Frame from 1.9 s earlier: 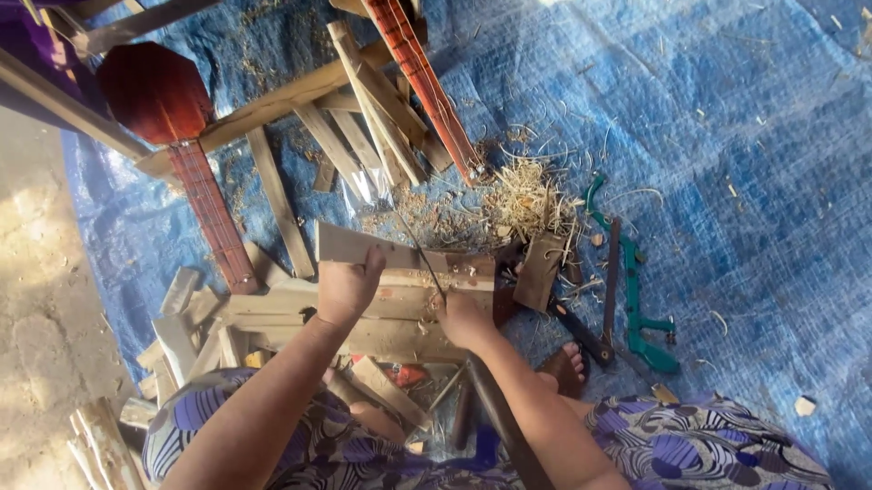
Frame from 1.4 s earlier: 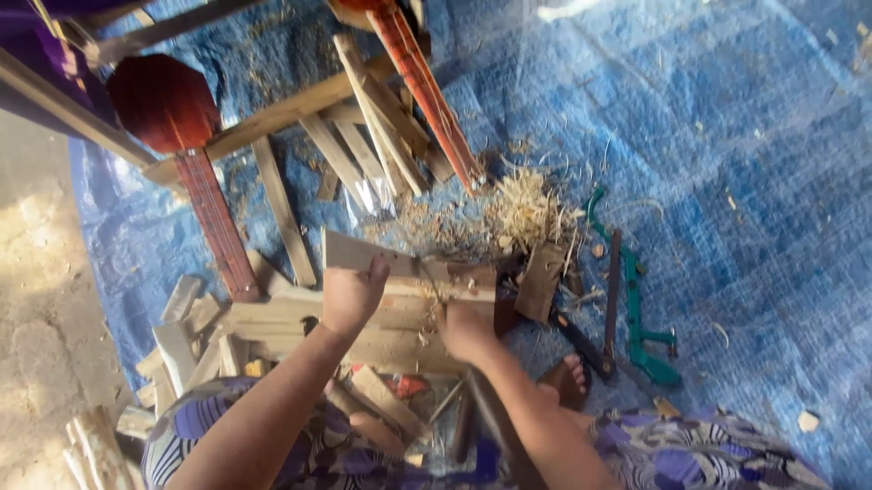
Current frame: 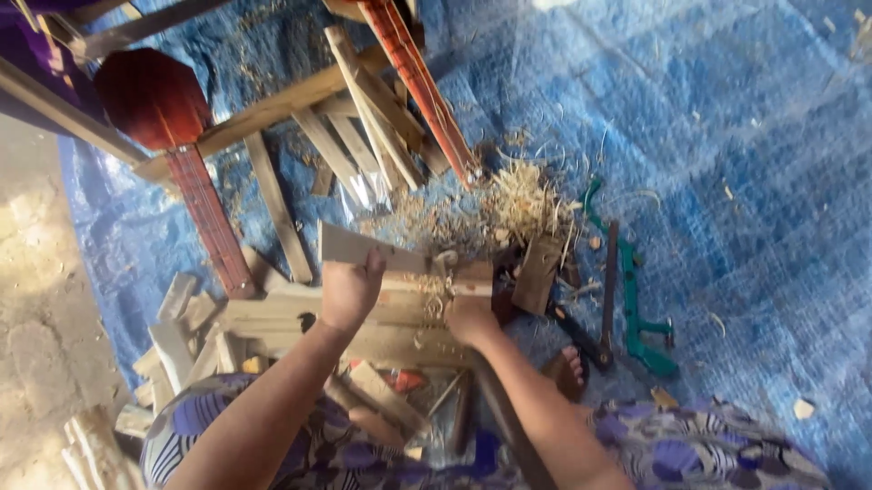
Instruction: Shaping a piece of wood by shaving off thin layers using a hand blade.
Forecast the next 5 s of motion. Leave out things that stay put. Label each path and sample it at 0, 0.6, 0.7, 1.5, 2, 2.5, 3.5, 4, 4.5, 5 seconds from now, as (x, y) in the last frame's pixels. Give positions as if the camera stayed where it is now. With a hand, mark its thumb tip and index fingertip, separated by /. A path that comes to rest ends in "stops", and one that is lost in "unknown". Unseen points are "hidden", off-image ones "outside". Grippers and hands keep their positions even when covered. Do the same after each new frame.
pale flat wooden slat: (388, 256) (389, 254) (381, 243) (373, 248) (370, 238) (494, 243) (402, 249) (391, 250) (392, 252) (386, 237)
long-handled hooked knife: (471, 346) (474, 348) (464, 349) (481, 353) (493, 344) (496, 363) (503, 351) (496, 349) (494, 345) (468, 352)
left hand: (380, 256)/(375, 274) (388, 251)/(387, 267) (383, 249)/(385, 257) (380, 247)/(361, 236) (314, 245)/(318, 208) (335, 221)/(300, 207) (404, 245)/(396, 224) (377, 230)/(356, 218) (366, 228)/(345, 221) (359, 217)/(345, 211)
right hand: (447, 318)/(458, 329) (446, 310)/(455, 319) (435, 312)/(443, 331) (457, 318)/(462, 342) (468, 311)/(473, 277) (584, 264)/(558, 271) (476, 310)/(491, 295) (473, 320)/(475, 319) (474, 321)/(476, 321) (438, 323)/(449, 337)

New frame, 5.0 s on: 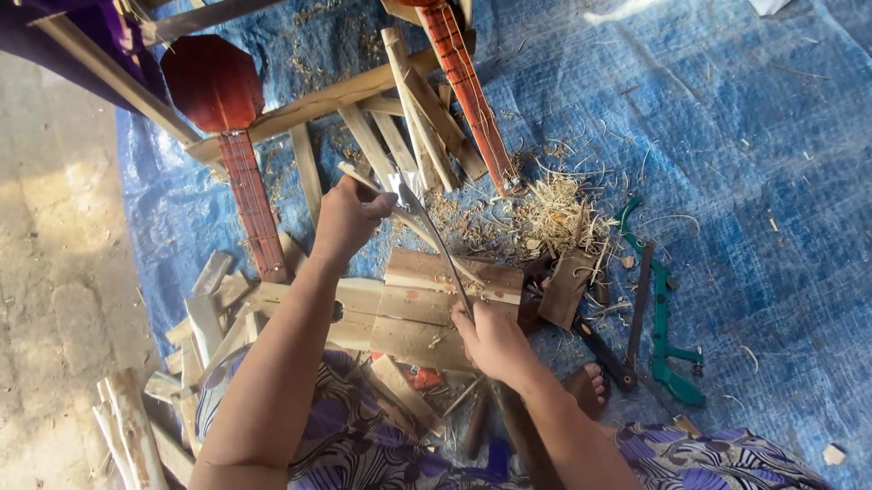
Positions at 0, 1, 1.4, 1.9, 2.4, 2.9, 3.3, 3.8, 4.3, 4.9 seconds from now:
pale flat wooden slat: (413, 225) (409, 221) (404, 222) (401, 217) (398, 216) (398, 213) (397, 220) (395, 216) (401, 226) (420, 251)
long-handled hooked knife: (482, 347) (495, 337) (486, 345) (478, 348) (497, 354) (495, 345) (497, 350) (490, 354) (501, 355) (488, 351)
left hand: (388, 202)/(375, 195) (393, 194)/(374, 194) (382, 198)/(372, 197) (380, 194)/(370, 190) (381, 193)/(369, 185) (378, 196)/(369, 191) (374, 194)/(363, 184) (377, 191)/(359, 195) (379, 205)/(368, 217) (425, 256)/(421, 271)
right hand: (455, 315)/(464, 331) (466, 308)/(471, 348) (456, 310)/(465, 345) (454, 314)/(464, 330) (474, 308)/(476, 338) (475, 309)/(476, 331) (480, 313)/(481, 330) (472, 307)/(476, 325) (483, 321)/(482, 325) (463, 311)/(463, 328)

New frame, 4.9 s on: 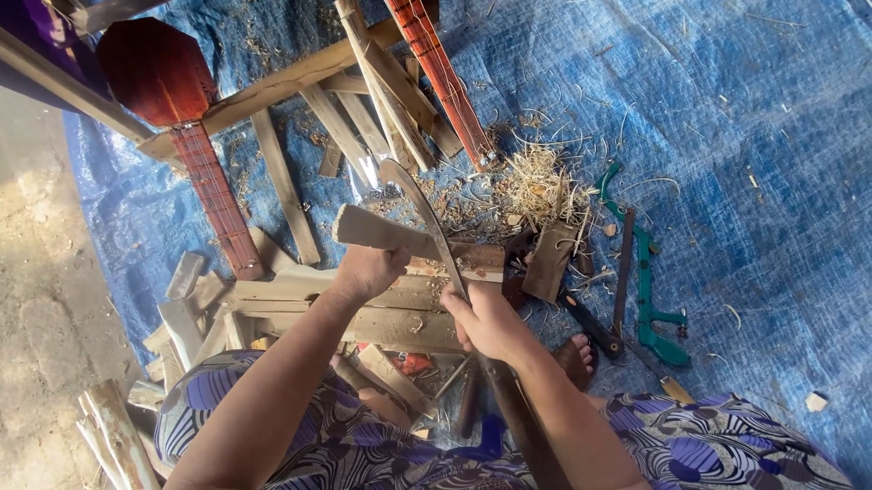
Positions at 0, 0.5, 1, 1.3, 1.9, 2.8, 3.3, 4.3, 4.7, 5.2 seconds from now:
pale flat wooden slat: (398, 238) (400, 246) (398, 256) (400, 248) (389, 239) (399, 249) stops
left hand: (403, 243)/(401, 259) (408, 249)/(410, 260) (415, 258)/(410, 262) (419, 243)/(416, 263) (406, 249)/(398, 263) (412, 236)/(406, 262) (412, 236)/(409, 261) (408, 229)/(403, 261) (413, 239)/(405, 261) (412, 244)/(407, 261)
right hand: (448, 296)/(449, 312) (439, 300)/(447, 321) (439, 299)/(456, 343) (446, 305)/(458, 315) (445, 301)/(445, 311) (447, 294)/(453, 313) (440, 295)/(448, 315) (453, 295)/(452, 318) (450, 297)/(448, 304) (441, 299)/(446, 324)

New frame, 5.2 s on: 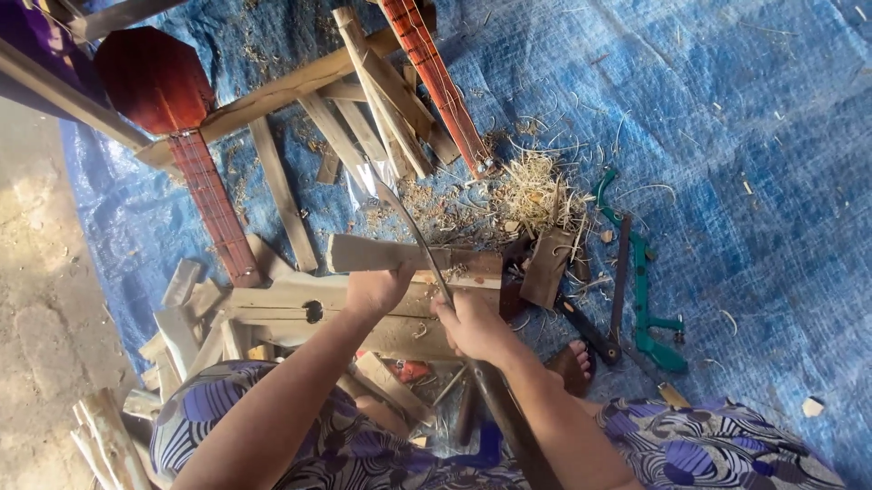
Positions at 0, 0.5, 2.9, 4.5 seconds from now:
long-handled hooked knife: (466, 338) (476, 333) (478, 336) (489, 330)
left hand: (409, 246)/(404, 264) (410, 245)/(404, 270) (364, 259)/(383, 253) (391, 274)/(397, 262)
right hand: (438, 301)/(443, 326) (448, 296)/(446, 306) (457, 292)/(460, 314) (466, 305)/(460, 316)

